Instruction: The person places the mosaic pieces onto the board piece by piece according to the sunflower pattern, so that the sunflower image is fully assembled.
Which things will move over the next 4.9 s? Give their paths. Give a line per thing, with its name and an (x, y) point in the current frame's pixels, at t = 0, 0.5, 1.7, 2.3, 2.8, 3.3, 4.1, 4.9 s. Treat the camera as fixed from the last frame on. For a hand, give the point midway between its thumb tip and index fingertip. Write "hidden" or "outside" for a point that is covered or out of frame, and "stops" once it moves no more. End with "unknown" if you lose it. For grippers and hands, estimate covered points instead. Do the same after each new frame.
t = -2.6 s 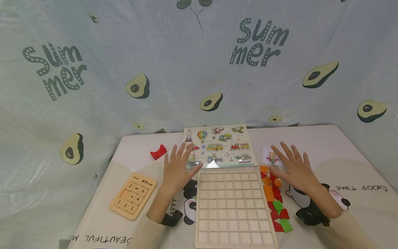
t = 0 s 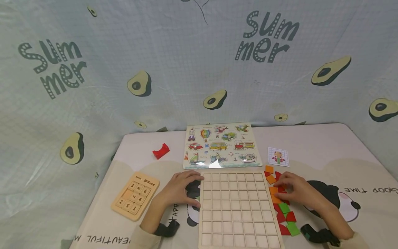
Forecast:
orange square tile: (274, 191) (274, 190) (263, 185) (246, 186) (236, 184) stops
right hand: (270, 192) (271, 192) (260, 183) (243, 183) (235, 183) (232, 184) (234, 185) (260, 179)

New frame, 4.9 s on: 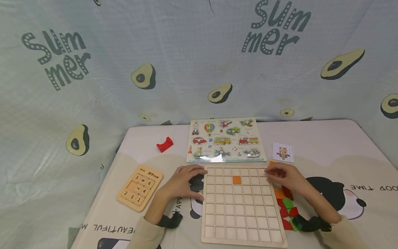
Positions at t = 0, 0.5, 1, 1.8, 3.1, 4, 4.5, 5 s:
red triangle tile: (282, 176) (282, 176) (282, 176) (283, 175) (263, 179) (249, 179) (247, 179) (245, 180)
right hand: (264, 175) (275, 176) (278, 177) (277, 177) (256, 181) (244, 181) (244, 181) (241, 182)

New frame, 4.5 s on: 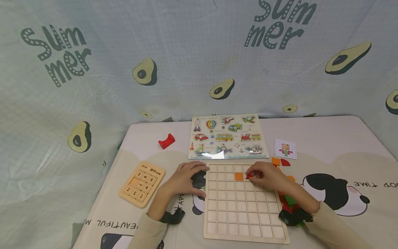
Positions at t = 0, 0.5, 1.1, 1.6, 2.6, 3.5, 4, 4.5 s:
right hand: (246, 177) (244, 179) (246, 176) (259, 170) (269, 167) (276, 170) (277, 171) (278, 172)

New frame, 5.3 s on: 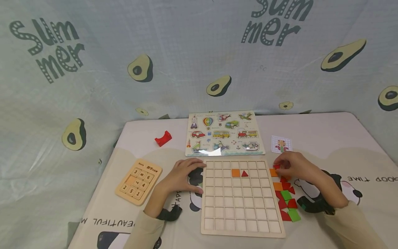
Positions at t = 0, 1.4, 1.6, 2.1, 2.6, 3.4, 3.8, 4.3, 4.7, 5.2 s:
red triangle tile: (277, 167) (240, 175) (235, 175) (228, 174) stops
right hand: (271, 169) (236, 178) (231, 177) (225, 176) (226, 176) (238, 174) (252, 172) (270, 178) (281, 178) (283, 177)

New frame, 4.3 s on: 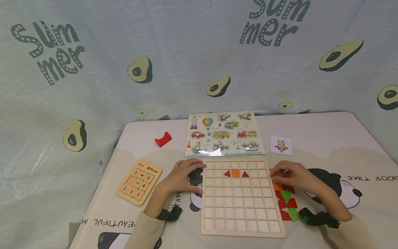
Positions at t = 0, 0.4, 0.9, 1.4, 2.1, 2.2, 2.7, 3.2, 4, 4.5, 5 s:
orange round tile: (287, 175) (287, 175) (287, 176) (285, 174) (271, 173) (269, 174) (254, 180) (244, 182) (237, 182) stops
right hand: (270, 178) (281, 178) (283, 177) (280, 175) (266, 175) (263, 176) (248, 182) (238, 185) (234, 184) (239, 182) (250, 179)

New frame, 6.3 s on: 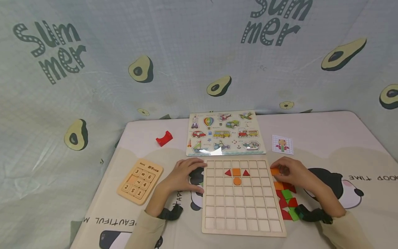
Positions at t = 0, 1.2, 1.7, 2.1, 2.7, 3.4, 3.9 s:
orange square tile: (275, 172) (266, 173) (254, 180) (249, 181) stops
right hand: (270, 173) (261, 174) (250, 181) (245, 184) (243, 183) (263, 173) (276, 167)

